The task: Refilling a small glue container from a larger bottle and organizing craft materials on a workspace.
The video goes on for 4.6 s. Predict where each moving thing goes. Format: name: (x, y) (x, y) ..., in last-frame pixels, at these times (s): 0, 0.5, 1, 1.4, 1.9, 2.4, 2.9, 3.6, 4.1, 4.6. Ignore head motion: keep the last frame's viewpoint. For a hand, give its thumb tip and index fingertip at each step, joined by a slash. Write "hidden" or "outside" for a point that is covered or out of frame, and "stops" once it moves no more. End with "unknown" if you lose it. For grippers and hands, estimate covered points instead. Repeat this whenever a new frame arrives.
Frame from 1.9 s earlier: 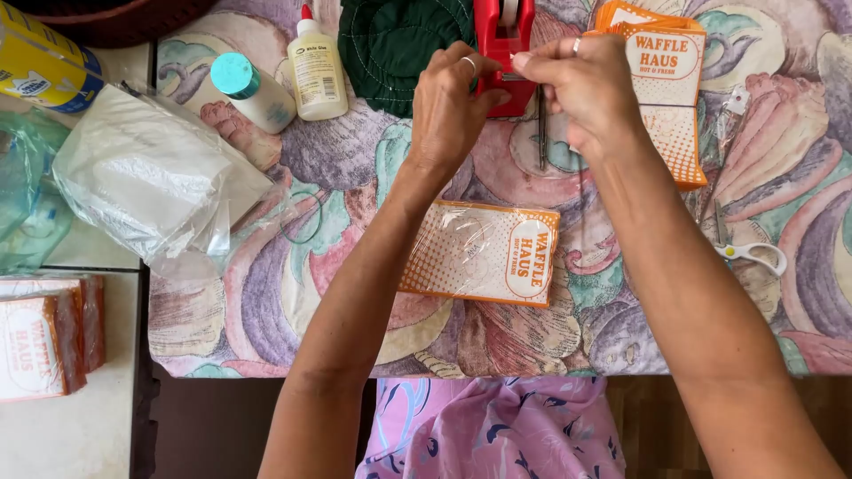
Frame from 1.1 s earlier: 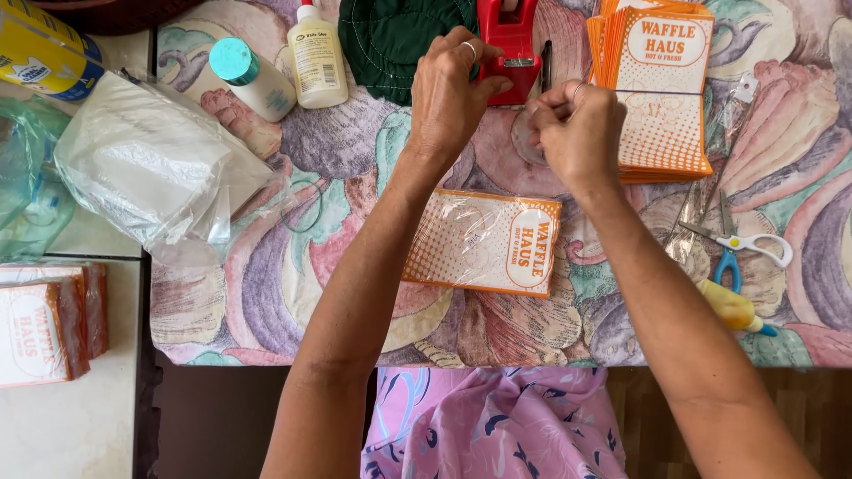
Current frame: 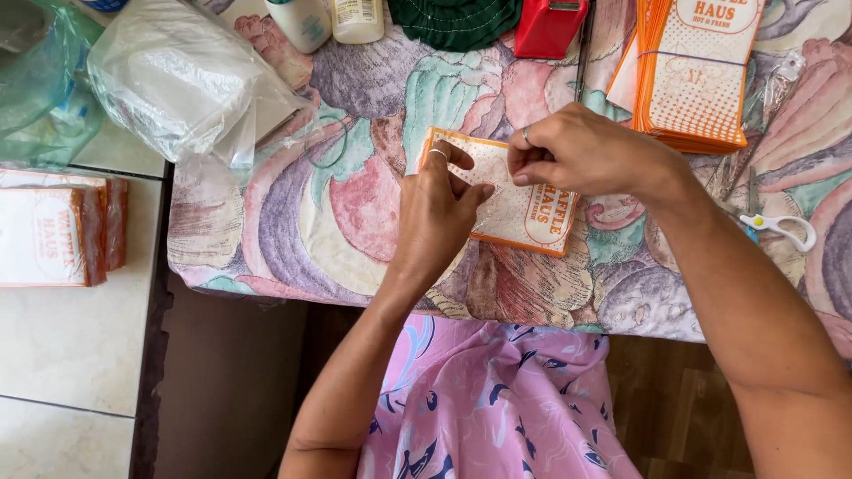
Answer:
plastic-wrapped pack of orange waffle bags: (498, 193) (498, 191) (494, 191) (493, 193) (490, 205) (472, 232) (300, 235) outside (13, 228) (13, 228)
rubber-banded stack of orange waffle bags: (698, 59) (698, 59) (698, 59) (698, 59) (698, 59) (698, 59) (698, 59) (698, 59) (698, 59) (678, 59)
left hand: (489, 191)/(470, 170) (481, 196)/(458, 168) (479, 199)/(438, 174) (471, 187)/(403, 152) (454, 222)/(397, 203) (468, 260)/(419, 232) (300, 293)/(254, 238) (16, 238)/(17, 244) (307, 239)/(323, 232) (563, 194)/(551, 189)
right hand: (513, 179)/(515, 178) (509, 185)/(512, 158) (506, 189)/(537, 151) (500, 182)/(522, 136) (524, 180)/(532, 156) (493, 262)/(527, 222) (548, 230)/(549, 212) (522, 240)/(531, 224) (630, 186)/(635, 179) (697, 67)/(700, 48)

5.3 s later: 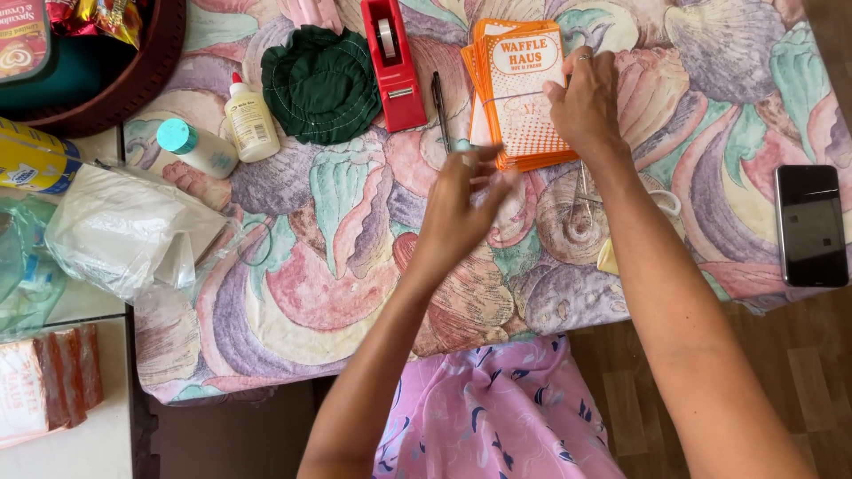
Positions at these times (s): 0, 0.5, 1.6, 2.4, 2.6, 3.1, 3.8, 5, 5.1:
rubber-banded stack of orange waffle bags: (527, 94) (525, 118) (443, 287) (545, 91) (525, 93) (525, 101) stops
white glue bottle with red label: (250, 124) (250, 124) (250, 124) (250, 124) (245, 121) (269, 155) (446, 270) (430, 257) (430, 257)
red and white nozzle cap: (237, 84) (237, 84) (237, 84) (237, 84) (232, 85) (257, 112) (487, 251) (475, 237) (475, 237)
small yellow glue bottle with blue tip: (607, 257) (607, 257) (607, 257) (607, 257) (607, 257) (607, 257) (616, 252) (473, 303) (474, 303)
left hand: (515, 174)/(501, 151) (513, 167)/(472, 149) (433, 311)/(408, 286) (383, 152)/(333, 129) (264, 146)/(225, 133) (282, 179)/(246, 165) (441, 284)/(422, 257) (488, 328)/(465, 279) (483, 328)/(470, 286)
right hand: (551, 86)/(564, 75) (548, 133)/(566, 107) (470, 287)/(475, 291) (577, 82)/(582, 80) (551, 94)/(551, 80) (538, 126)/(536, 121) (593, 270)/(597, 222) (507, 298)/(500, 314) (500, 294)/(502, 314)

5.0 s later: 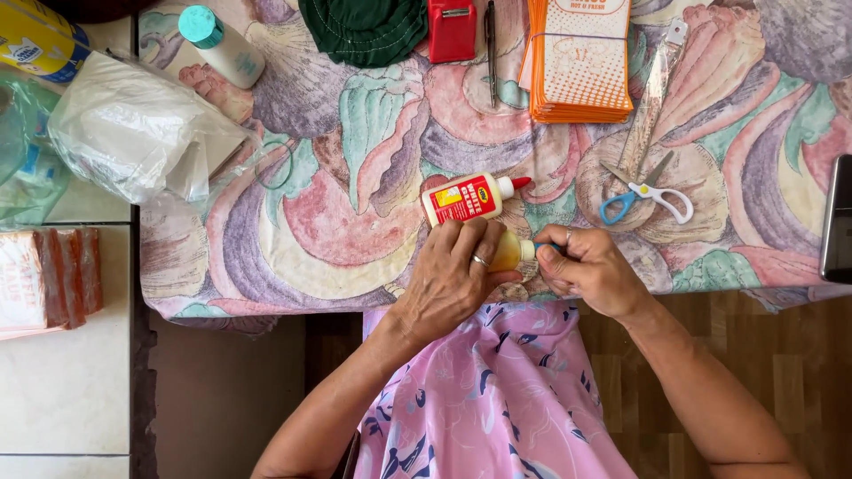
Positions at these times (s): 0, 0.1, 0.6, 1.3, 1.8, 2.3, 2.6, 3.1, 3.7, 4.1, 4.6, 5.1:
white glue bottle with red label: (463, 201) (463, 201) (463, 201) (463, 201) (463, 201) (478, 201) (479, 210) (507, 285) (521, 316) (502, 339) (472, 362) (479, 333)
red and white nozzle cap: (513, 185) (513, 185) (513, 185) (513, 185) (513, 185) (512, 188) (510, 170) (541, 268) (578, 310) (534, 346) (488, 350) (505, 297)
small yellow glue bottle with blue tip: (507, 250) (508, 251) (450, 214) (267, 105) (277, 87) (248, 88) stops
round white plastic bottle: (233, 56) (233, 56) (233, 56) (229, 55) (547, 174) (590, 215) (565, 224) stops
teal screw cap: (198, 25) (198, 25) (198, 25) (210, 23) (573, 156) (626, 216) (593, 223) stops
left hand: (522, 275)/(507, 221) (517, 275)/(510, 229) (460, 237)/(434, 189) (278, 143)/(239, 129) (280, 110)/(238, 72) (491, 220)/(478, 176) (474, 215)/(486, 185) (537, 304)/(510, 250) (547, 355)/(527, 342) (523, 400)/(519, 367) (454, 374)/(509, 359) (488, 362)/(505, 344)
right hand: (542, 250)/(532, 266) (535, 245)/(534, 266) (475, 205)/(475, 203) (212, 52)/(181, 15) (546, 172)/(547, 127) (586, 222)/(616, 187) (561, 244)/(582, 195) (542, 269)/(548, 271) (537, 303)/(568, 334) (513, 387)/(551, 338) (509, 387)/(473, 342) (490, 317)/(500, 303)

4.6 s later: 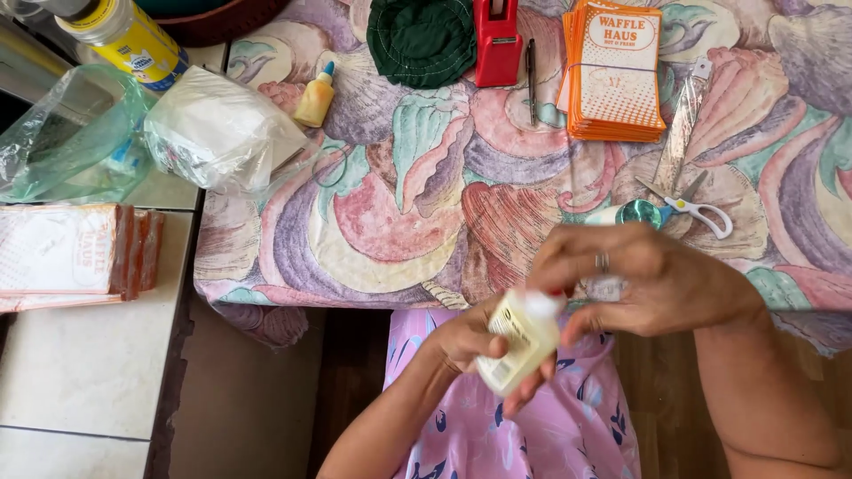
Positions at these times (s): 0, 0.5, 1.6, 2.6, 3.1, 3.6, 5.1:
white glue bottle with red label: (516, 343) (524, 313) (511, 228) (520, 224) stops
red and white nozzle cap: (547, 295) (558, 264) (573, 153) (571, 162) stops
round white plastic bottle: (606, 218) (606, 218) (606, 218) (627, 262) (626, 331) (603, 425) (606, 325)
teal screw cap: (639, 214) (639, 214) (639, 214) (672, 254) (675, 329) (666, 413) (670, 302)
left hand: (499, 351)/(555, 342) (536, 337)/(551, 329) (529, 262)/(503, 200) (661, 277)/(624, 220) (671, 358)/(639, 326) (619, 425)/(626, 388) (599, 359)/(632, 315)
right hand: (563, 347)/(530, 296) (539, 292)/(548, 281) (570, 168)/(577, 152) (628, 253)/(659, 224) (649, 303)/(691, 327) (662, 467)/(598, 434) (682, 339)/(661, 295)

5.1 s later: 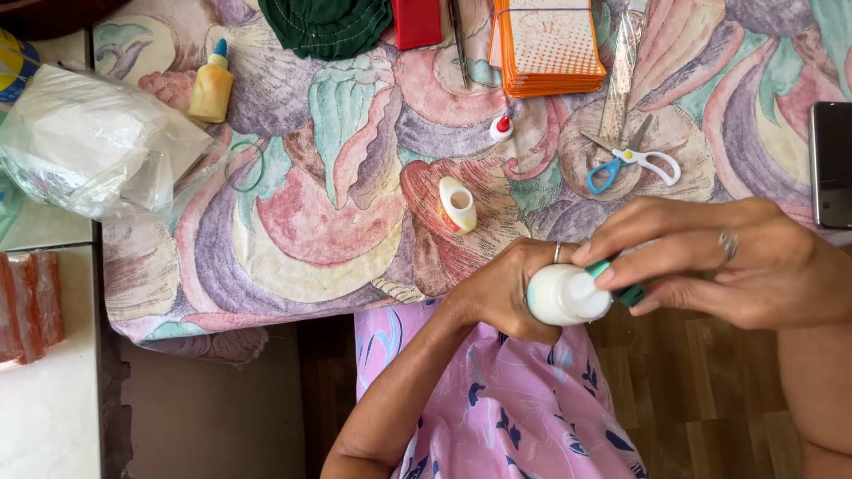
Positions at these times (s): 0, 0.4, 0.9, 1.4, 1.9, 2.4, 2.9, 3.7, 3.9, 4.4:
round white plastic bottle: (562, 295) (548, 278) (563, 264) (575, 264) (579, 258) (577, 248) (576, 243) (557, 266) (531, 283) (523, 283)
teal screw cap: (616, 282) (604, 254) (611, 248) (623, 256) (638, 238) (619, 236) (648, 204) (615, 162) (540, 176) (531, 179)
left hand: (557, 337)/(584, 286) (553, 314)/(569, 266) (572, 301)/(579, 257) (584, 302)/(594, 255) (585, 299)/(596, 247) (589, 286)/(605, 227) (586, 279)/(594, 227) (580, 277)/(576, 249) (563, 301)/(552, 259) (555, 292)/(543, 257)
right hand: (632, 321)/(605, 279) (614, 286)/(610, 247) (631, 272)/(606, 260) (644, 276)/(610, 258) (656, 269)/(636, 217) (647, 243)/(606, 232) (672, 241)/(659, 195) (622, 198)/(637, 138) (542, 201)/(552, 161) (592, 316)/(517, 237)

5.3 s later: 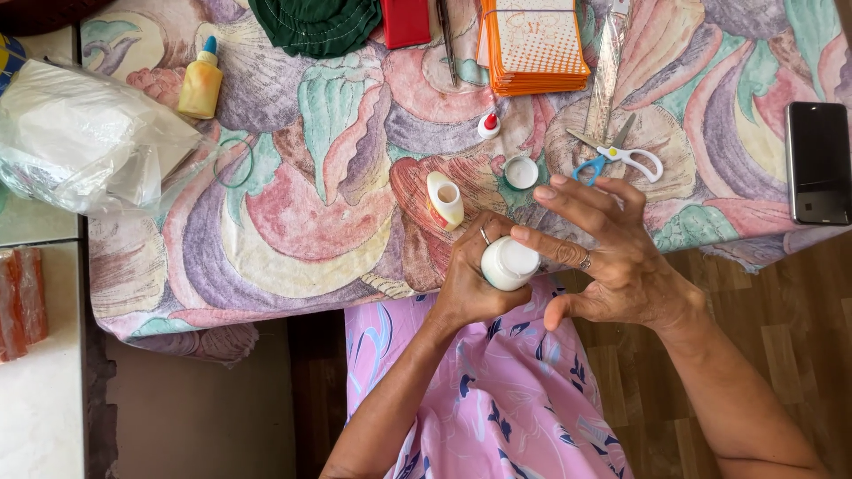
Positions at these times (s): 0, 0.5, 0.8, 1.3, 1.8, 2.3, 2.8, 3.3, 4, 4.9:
round white plastic bottle: (509, 262) (500, 249) (519, 255) (553, 248) (521, 176) (485, 174) (481, 170) (480, 168) (479, 165) (483, 161)
left hand: (526, 283)/(518, 247) (522, 272)/(515, 233) (537, 271)/(534, 237) (556, 280)/(508, 222) (465, 224)/(440, 168) stops
right hand: (543, 327)/(515, 233) (551, 319)/(538, 244) (538, 316)/(559, 219) (532, 277)/(556, 216) (507, 204)/(532, 130) (474, 190)/(481, 142) (475, 166)/(476, 141) (481, 156)/(475, 139) (485, 153)/(474, 138) (489, 147)/(477, 134)

